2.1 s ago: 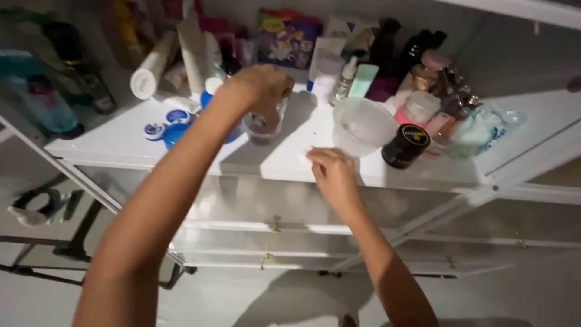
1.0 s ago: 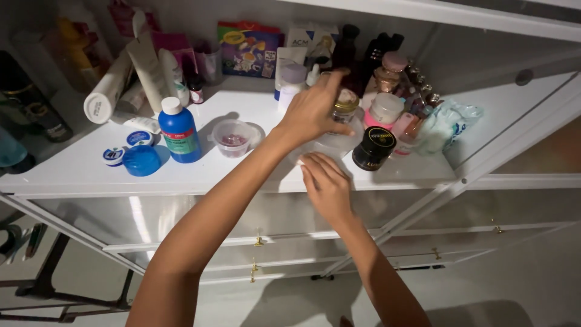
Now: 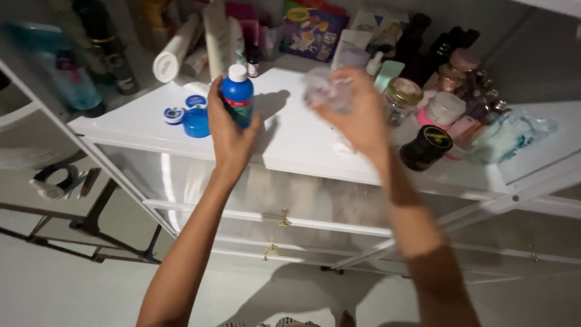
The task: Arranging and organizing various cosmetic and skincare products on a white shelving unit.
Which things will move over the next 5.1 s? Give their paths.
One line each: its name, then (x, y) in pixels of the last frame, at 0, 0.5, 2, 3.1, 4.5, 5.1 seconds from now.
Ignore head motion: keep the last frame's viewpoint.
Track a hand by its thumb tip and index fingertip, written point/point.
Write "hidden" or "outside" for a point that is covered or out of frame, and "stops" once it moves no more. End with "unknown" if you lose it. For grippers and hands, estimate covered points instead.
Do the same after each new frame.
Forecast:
small clear plastic tub with pink contents: (327, 91) (422, 76) (414, 80) stops
blue bottle with white cap: (238, 98) (303, 104) (464, 160) stops
crumpled white wipe: (344, 145) (344, 145) (344, 145) (345, 156) (305, 102) hidden
left hand: (256, 114)/(218, 78) (321, 123)/(298, 78) (394, 184)/(419, 171) (317, 166)/(331, 166) (305, 118)/(310, 114) (218, 105)/(215, 90)
right hand: (314, 109)/(330, 78) (411, 93)/(430, 60) (467, 168)/(503, 153) (357, 163)/(360, 155) (353, 161)/(354, 155) (313, 159)/(297, 153)

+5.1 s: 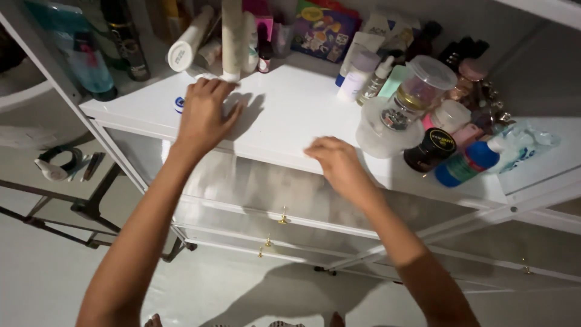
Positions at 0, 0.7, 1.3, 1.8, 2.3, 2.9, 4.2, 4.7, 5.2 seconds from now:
round blue jar: (217, 112) (208, 110) (207, 107) (210, 106) (210, 108) (208, 108) (213, 108) (208, 98) (206, 104)
left hand: (236, 99)/(234, 84) (236, 124)/(223, 100) (232, 115)/(220, 97) (232, 115)/(222, 97) (234, 118)/(221, 102) (234, 117)/(223, 102) (243, 115)/(229, 98) (243, 109)/(227, 87) (241, 110)/(226, 92)
right hand: (324, 157)/(308, 149) (337, 142)/(320, 127) (321, 125)/(324, 128) (299, 106)/(323, 110) (290, 76)/(321, 75) (270, 123)/(271, 102) (266, 93)/(280, 77) (294, 77)/(317, 66) (300, 121)/(288, 108)

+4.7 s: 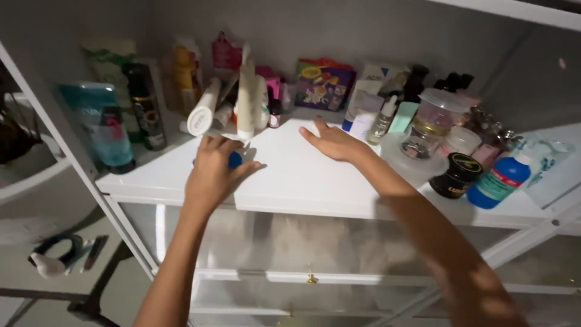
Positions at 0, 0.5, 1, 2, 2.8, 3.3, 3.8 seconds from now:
crumpled white wipe: hidden (306, 162) (273, 181) hidden hidden hidden hidden
left hand: (258, 168)/(241, 149) (257, 169)/(239, 154) (255, 172)/(240, 155) (246, 159)/(241, 157) (249, 158)/(244, 155) (247, 159)/(241, 156) (245, 155)/(234, 151)
right hand: (300, 130)/(317, 118) (317, 170)/(300, 160) (288, 194)/(272, 176) (335, 201)/(328, 189) (352, 216)/(369, 189) (277, 214)/(296, 182) (293, 126)/(317, 126)

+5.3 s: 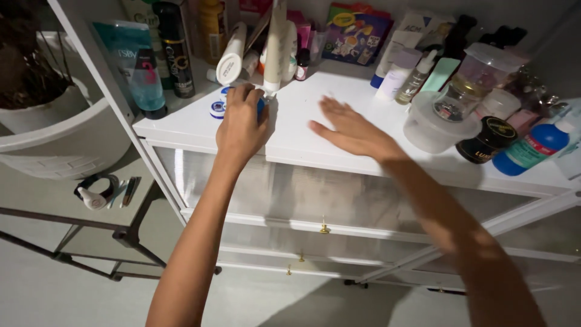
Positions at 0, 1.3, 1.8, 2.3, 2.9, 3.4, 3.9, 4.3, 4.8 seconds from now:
crumpled white wipe: hidden hidden (295, 141) (335, 143) (382, 147) (271, 117) (286, 122) (286, 142) hidden
round blue jar: (261, 107) (257, 108) (240, 107) stops
teal gel tube with black cap: (136, 71) (136, 71) (136, 71) (136, 71) (136, 71) (136, 71) (136, 71) (136, 71) (139, 59)
left hand: (266, 109)/(262, 93) (260, 112)/(260, 95) (216, 111)/(218, 99) (187, 122)/(185, 112) (247, 128)/(247, 117) (260, 150)/(271, 128) (286, 145)/(285, 138) (287, 146)/(275, 136) (258, 158)/(256, 138)
right hand: (312, 123)/(322, 100) (385, 166)/(377, 150) (305, 155)/(297, 154) (214, 148)/(196, 135) (380, 163)/(378, 158) (265, 161)/(267, 134) (302, 158)/(294, 120) (238, 81)/(235, 74) (138, 35)/(146, 25)

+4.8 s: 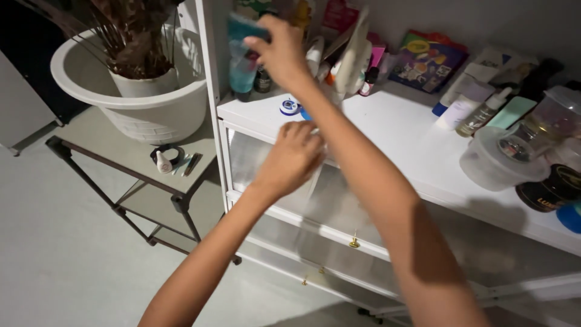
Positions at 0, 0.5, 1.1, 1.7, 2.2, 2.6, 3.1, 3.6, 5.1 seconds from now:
teal gel tube with black cap: (243, 56) (395, 105) (446, 134) (433, 124) (433, 124) (433, 124) (433, 124) (473, 138) (464, 158)
black Gatsby spray can: (263, 78) (263, 78) (263, 78) (263, 78) (259, 39) (294, 41) (399, 105) (425, 121) (446, 138)
left hand: (320, 157)/(323, 139) (376, 130)/(362, 101) (432, 155)/(428, 127) (316, 86)/(306, 65) (268, 76)/(250, 55) (292, 67)/(280, 43) (394, 125)/(386, 92) (422, 139)/(415, 112) (249, 72)/(237, 39)
right hand: (246, 37)/(253, 31) (408, 89)/(411, 84) (462, 126)/(469, 115) (345, 66)/(354, 57) (248, 47)/(270, 23) (289, 46)/(311, 20) (440, 88)/(468, 58) (485, 130)/(503, 112) (262, 45)/(278, 18)

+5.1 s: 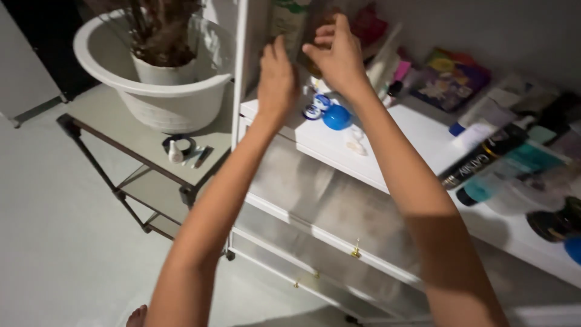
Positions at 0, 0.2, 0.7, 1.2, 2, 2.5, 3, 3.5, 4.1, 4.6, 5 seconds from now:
cream and green Curls tube: (289, 23) (289, 23) (286, 18) (430, 57) (567, 134) outside stops
cream tube with white cap: (381, 64) (381, 64) (381, 64) (381, 64) (381, 64) (381, 64) (388, 68) (433, 103) (454, 136) (466, 143) (471, 133)
left hand: (286, 72)/(281, 38) (283, 66)/(273, 35) (278, 68)/(271, 40) (403, 81)/(400, 51) (482, 141)/(481, 119) (427, 101)/(423, 83) (389, 76)/(382, 63) (445, 125)/(436, 105) (462, 153)/(456, 136) (417, 104)/(416, 91) (388, 76)/(390, 69)
right hand: (305, 47)/(325, 21) (289, 25)/(312, 14) (295, 18)/(297, 6) (429, 47)/(437, 26) (542, 103)/(562, 88) (458, 46)/(458, 37) (403, 50)/(403, 43) (467, 69)/(467, 63) (494, 113)/(486, 106) (482, 104)/(490, 91) (391, 139)/(389, 131)

